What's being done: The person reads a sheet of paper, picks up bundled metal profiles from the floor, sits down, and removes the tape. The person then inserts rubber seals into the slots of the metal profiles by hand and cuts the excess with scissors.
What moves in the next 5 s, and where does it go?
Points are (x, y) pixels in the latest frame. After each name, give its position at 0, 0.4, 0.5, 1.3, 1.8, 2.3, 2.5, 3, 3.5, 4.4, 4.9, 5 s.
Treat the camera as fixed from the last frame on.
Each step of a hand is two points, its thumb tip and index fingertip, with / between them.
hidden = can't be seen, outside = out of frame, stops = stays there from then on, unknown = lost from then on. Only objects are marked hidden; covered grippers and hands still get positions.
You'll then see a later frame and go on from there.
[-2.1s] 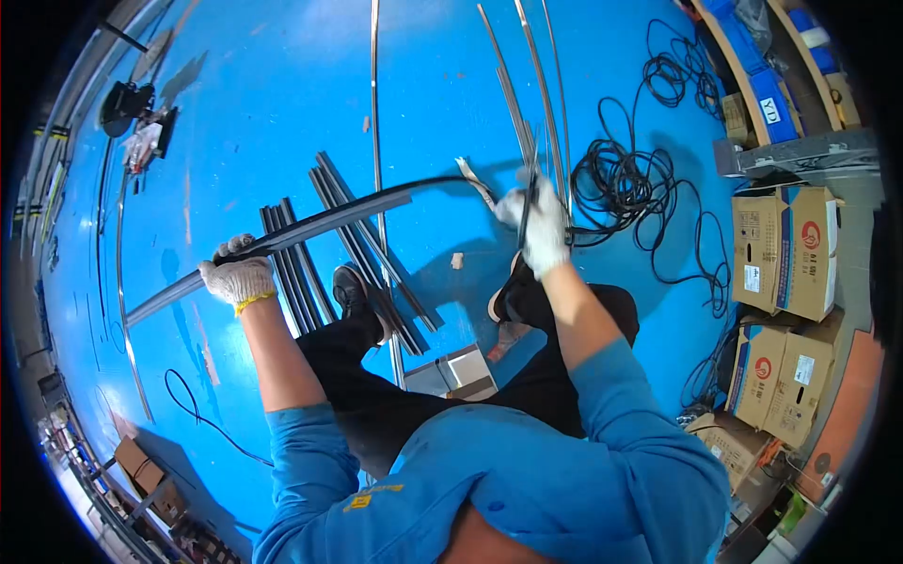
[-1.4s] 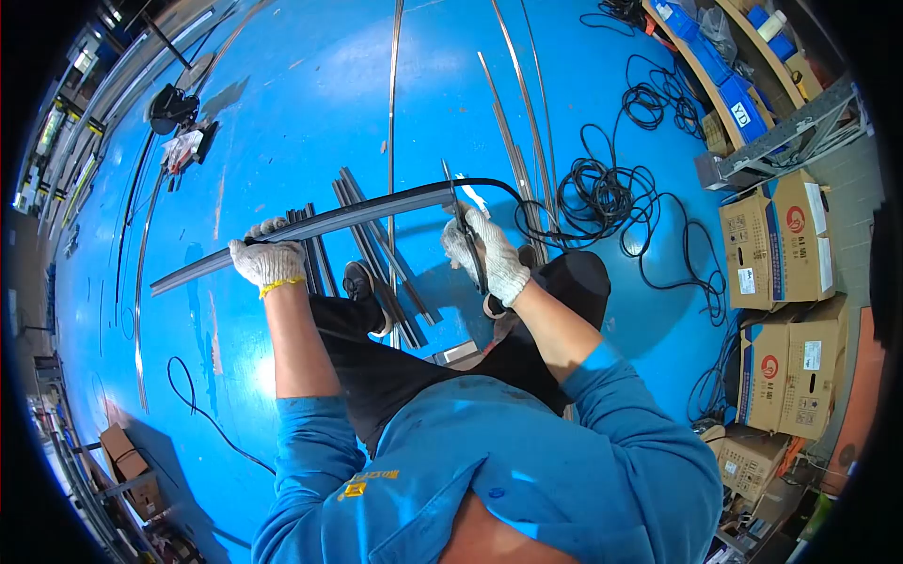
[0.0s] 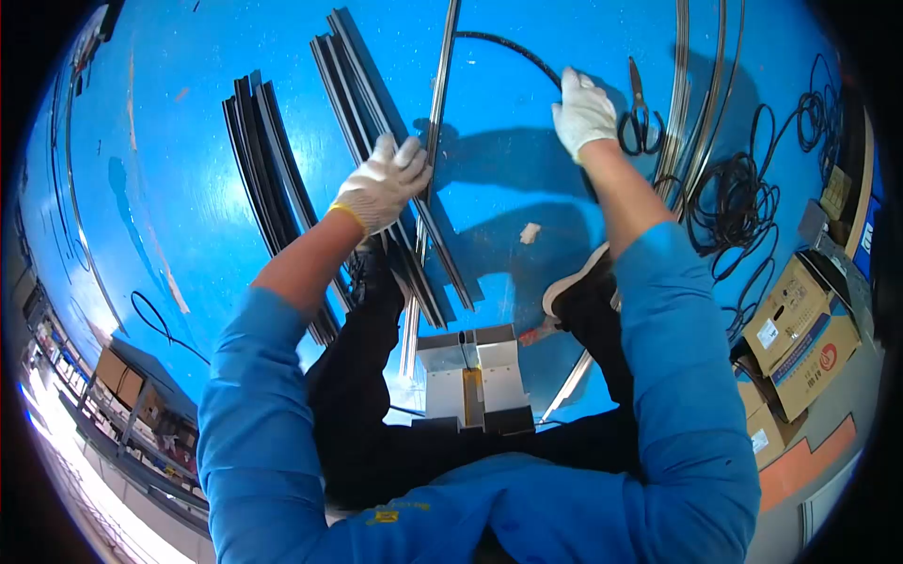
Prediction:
black metal profile: (401, 164) (380, 173) (375, 178) hidden hidden hidden hidden hidden hidden hidden hidden hidden
long coiled black rubber seal: (731, 200) (735, 207) (747, 221) (743, 496) (737, 399) (737, 384) (736, 399) (741, 419) (741, 435) (738, 444) (709, 439) (725, 463)
left hand: (406, 187)/(424, 167) (398, 201)/(403, 188) (383, 223)/(376, 211) unknown
right hand: (558, 99)/(570, 84) (585, 140)/(585, 127) (662, 184)/(651, 165) unknown

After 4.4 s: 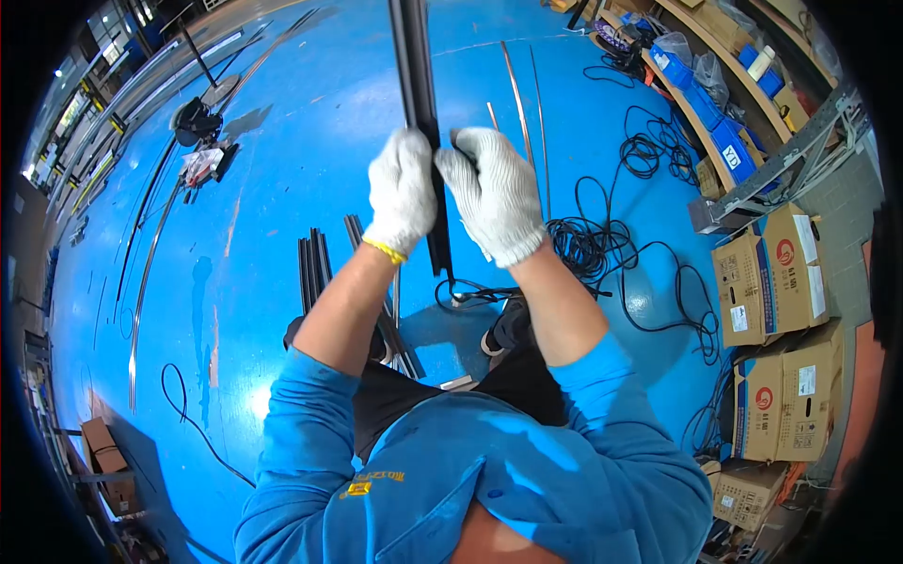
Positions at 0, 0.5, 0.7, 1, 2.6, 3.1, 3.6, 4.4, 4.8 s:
black metal profile: (422, 127) (439, 119) (457, 122) (471, 58) hidden hidden (272, 62) (270, 74) (271, 81)
long coiled black rubber seal: (586, 250) (560, 264) (572, 251) (586, 249) hidden hidden (703, 186) (639, 268) (668, 289)
left hand: (417, 135)/(425, 140) (439, 133)/(435, 116) (462, 129)/(454, 116) (499, 170)/(506, 174) unknown
right hand: (446, 167)/(458, 167) (451, 139)/(468, 133) (443, 65)/(464, 59) unknown

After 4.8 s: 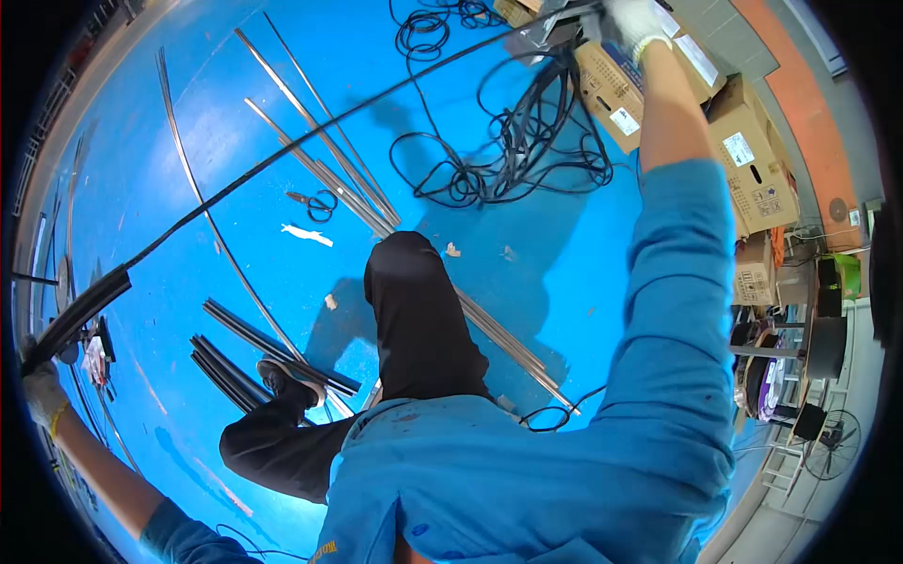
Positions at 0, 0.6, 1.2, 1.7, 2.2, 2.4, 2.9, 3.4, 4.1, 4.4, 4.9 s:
black metal profile: (45, 347) (59, 318) (126, 363) (153, 350) (198, 348) (184, 344) (186, 372) (191, 397) (218, 393) (217, 385) hidden
black metal profile: hidden hidden hidden hidden hidden hidden hidden hidden (266, 349) (266, 349) (227, 332)
black-handled scissors: (313, 203) (313, 203) (313, 203) (313, 203) (313, 198) (291, 194) (306, 311) (309, 309) (334, 219) (323, 212) (323, 212)
long coiled black rubber seal: (525, 141) (502, 174) (449, 187) (459, 177) (489, 174) (489, 174) (489, 174) (489, 174) (489, 174) (476, 184) (460, 176)
right hand: outside (505, 110)/(518, 95) (254, 311)/(257, 308) (272, 274)/(277, 268) (311, 206)/(311, 190) (272, 203)/(278, 192) (283, 319)/(278, 318) (280, 328)/(281, 336) (309, 237)/(314, 223) (298, 294)/(293, 289) (258, 258)/(267, 258)

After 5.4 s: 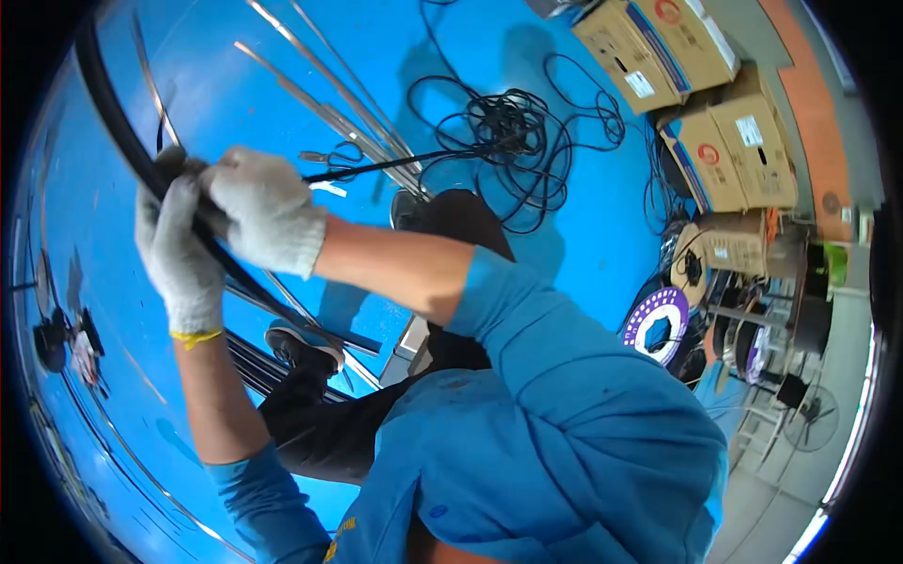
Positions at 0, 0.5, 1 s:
black metal profile: (176, 206) hidden (144, 196)
long coiled black rubber seal: (508, 130) (516, 143) (489, 114)
right hand: (207, 206)/(210, 196) (483, 152)/(487, 148) (560, 19)/(557, 54)

